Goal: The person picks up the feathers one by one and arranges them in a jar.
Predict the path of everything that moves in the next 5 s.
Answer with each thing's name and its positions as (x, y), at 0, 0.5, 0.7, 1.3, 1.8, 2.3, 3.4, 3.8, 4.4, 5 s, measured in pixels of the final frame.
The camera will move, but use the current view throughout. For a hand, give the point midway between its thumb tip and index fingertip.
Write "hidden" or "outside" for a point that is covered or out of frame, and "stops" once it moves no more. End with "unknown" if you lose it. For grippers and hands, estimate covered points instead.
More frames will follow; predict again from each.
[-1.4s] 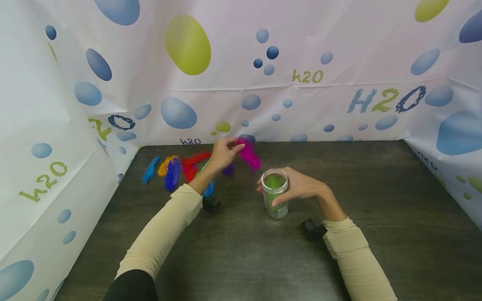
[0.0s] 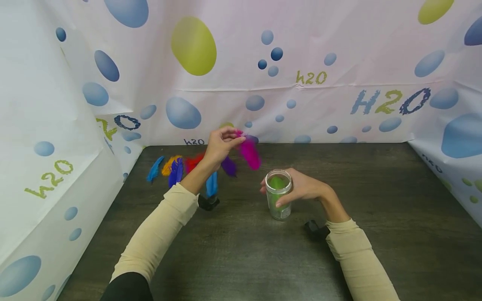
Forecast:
magenta feather: (249, 151) (240, 155) (246, 154) (257, 150) (264, 153) (274, 156) (278, 182) (279, 186) (278, 204) (278, 204)
left hand: (243, 136) (245, 131) (247, 130) (250, 127) (257, 129) (264, 130) (276, 164) (276, 168) (267, 164) (245, 161)

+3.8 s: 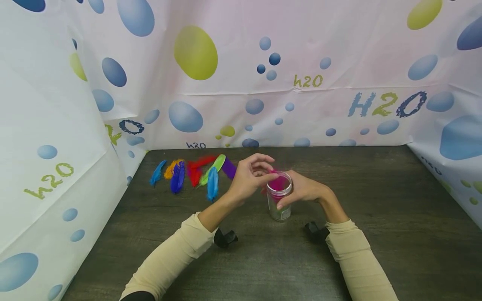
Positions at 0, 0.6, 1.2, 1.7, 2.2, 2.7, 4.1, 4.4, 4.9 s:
magenta feather: (277, 186) (277, 203) stops
left hand: (275, 168) (265, 164) (244, 162) (238, 163) (219, 155) (204, 148) (210, 157) stops

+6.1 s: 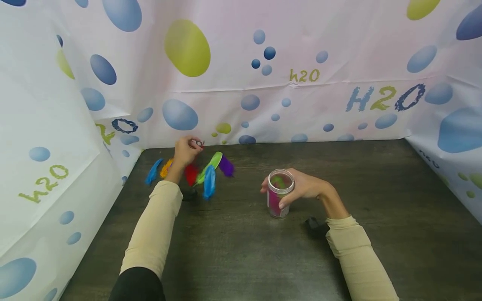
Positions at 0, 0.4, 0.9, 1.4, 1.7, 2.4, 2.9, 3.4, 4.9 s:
red feather: hidden (193, 155) (198, 149) (206, 145) (210, 147) (223, 144) (238, 145) (253, 151) (279, 174)
left hand: (200, 145) (198, 139) (201, 133) (204, 132) (204, 130) (214, 125) (229, 124) (243, 127) (272, 157)

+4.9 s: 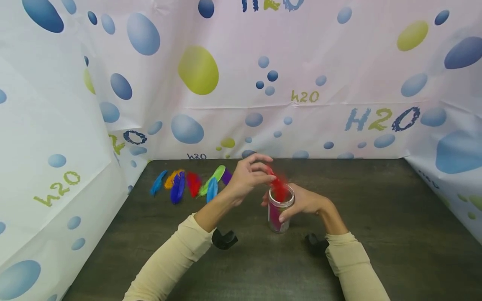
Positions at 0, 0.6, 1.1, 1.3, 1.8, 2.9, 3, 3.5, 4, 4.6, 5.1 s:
red feather: (279, 186) (279, 188) (277, 188) (278, 189) (279, 193) (287, 196) stops
left hand: (273, 169) (273, 174) (272, 174) (273, 176) (274, 180) (251, 173) (248, 172) (231, 161) (224, 164) (222, 169) (219, 172)

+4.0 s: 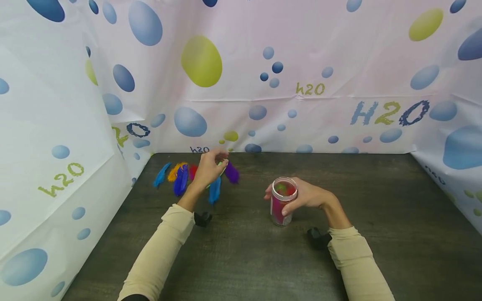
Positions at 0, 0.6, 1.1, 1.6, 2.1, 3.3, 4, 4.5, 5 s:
lime green feather: (222, 165) (222, 165) (222, 165) (221, 167) (222, 167) (221, 160) (224, 160) (227, 163) (237, 159)
left hand: (227, 158) (224, 163) (222, 166) (225, 167) (223, 167) (215, 145) (215, 141) (218, 140) (224, 135)

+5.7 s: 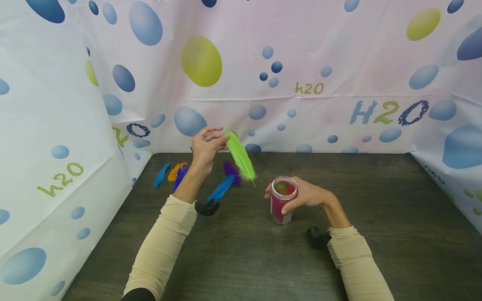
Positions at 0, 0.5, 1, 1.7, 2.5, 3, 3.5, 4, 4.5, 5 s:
lime green feather: (240, 156) (251, 154) (261, 156) (268, 162) (275, 171) (279, 180) (280, 194) stops
left hand: (226, 132) (234, 130) (242, 132) (253, 136) (265, 144) (273, 155) (272, 155) (266, 155) (250, 157) (232, 158)

